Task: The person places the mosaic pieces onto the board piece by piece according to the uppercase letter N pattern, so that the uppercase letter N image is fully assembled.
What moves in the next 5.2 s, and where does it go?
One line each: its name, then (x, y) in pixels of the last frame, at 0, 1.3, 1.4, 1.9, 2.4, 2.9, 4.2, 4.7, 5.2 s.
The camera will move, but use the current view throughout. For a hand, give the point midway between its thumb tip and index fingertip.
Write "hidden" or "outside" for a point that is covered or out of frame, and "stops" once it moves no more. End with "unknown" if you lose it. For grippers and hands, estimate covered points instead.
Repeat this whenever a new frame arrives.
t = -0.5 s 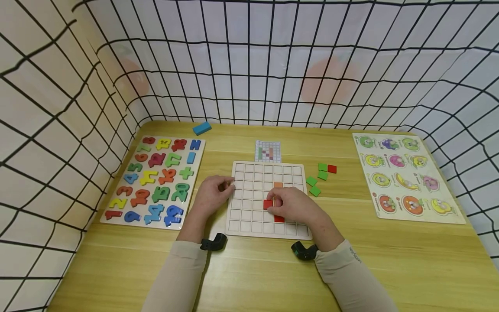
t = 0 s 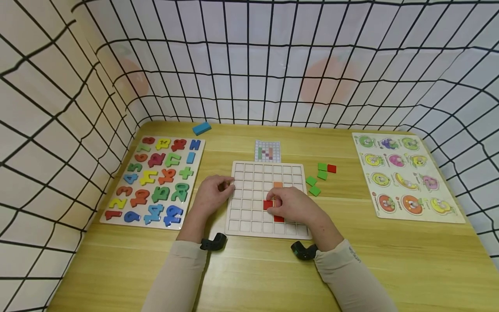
right hand: (271, 207) (320, 178) (323, 176) (330, 169) (334, 169) stops

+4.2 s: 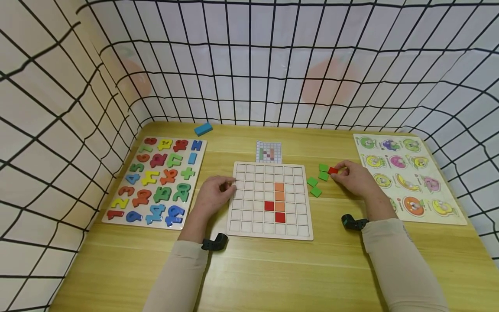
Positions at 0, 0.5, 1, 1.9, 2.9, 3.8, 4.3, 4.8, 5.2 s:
red square mosaic tile: (333, 171) (334, 170) (335, 168) (313, 179) (278, 198) (262, 186) (259, 191) stops
right hand: (335, 173) (336, 172) (337, 170) (317, 182) (280, 200) (265, 188) (262, 194) stops

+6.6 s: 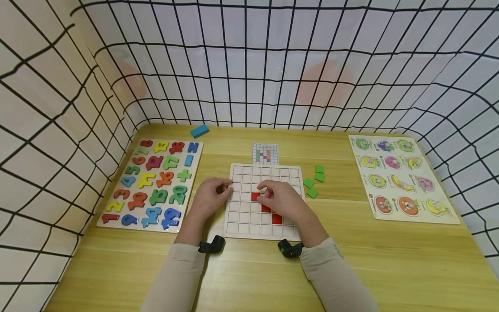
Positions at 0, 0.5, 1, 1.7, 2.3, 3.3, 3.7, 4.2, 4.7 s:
green square mosaic tile: (309, 184) (309, 184) (309, 184) (309, 183) (309, 183) (309, 183) (310, 182) (302, 178) (285, 185)
right hand: (261, 195) (279, 185) (307, 179) (311, 182) (310, 183) (311, 184) (313, 183) (305, 180) (286, 187)

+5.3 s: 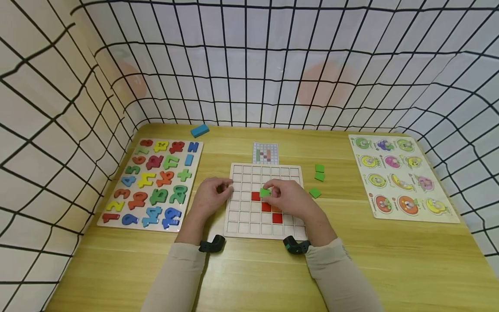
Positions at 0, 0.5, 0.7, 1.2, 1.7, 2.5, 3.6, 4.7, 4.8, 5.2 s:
green square mosaic tile: (265, 192) (251, 190) (248, 187) stops
right hand: (267, 195) (253, 191) (250, 188) (249, 186) (248, 186) (248, 186) (299, 193) (317, 193) stops

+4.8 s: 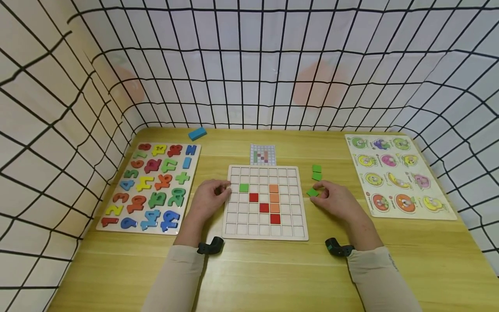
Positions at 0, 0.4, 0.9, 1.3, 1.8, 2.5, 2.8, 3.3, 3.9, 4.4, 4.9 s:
green square mosaic tile: (313, 192) (314, 192) (315, 193) (314, 193) (308, 190) (285, 192) (278, 198) (262, 202) (247, 198) stops
right hand: (315, 193) (317, 192) (316, 192) (316, 193) (311, 192) (288, 195) (279, 201) (263, 205) (249, 199) (246, 198) (245, 197)

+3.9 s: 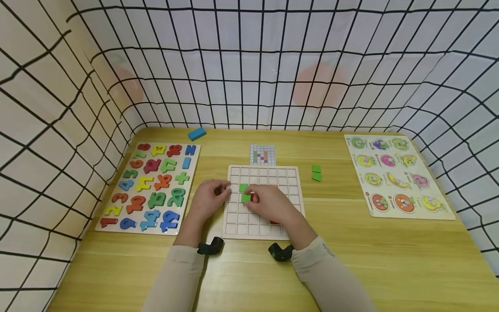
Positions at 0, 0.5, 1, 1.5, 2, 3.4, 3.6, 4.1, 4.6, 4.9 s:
right hand: (248, 200) (246, 198) (245, 197) (245, 197) (252, 192) (305, 178) (312, 177) (320, 177) stops

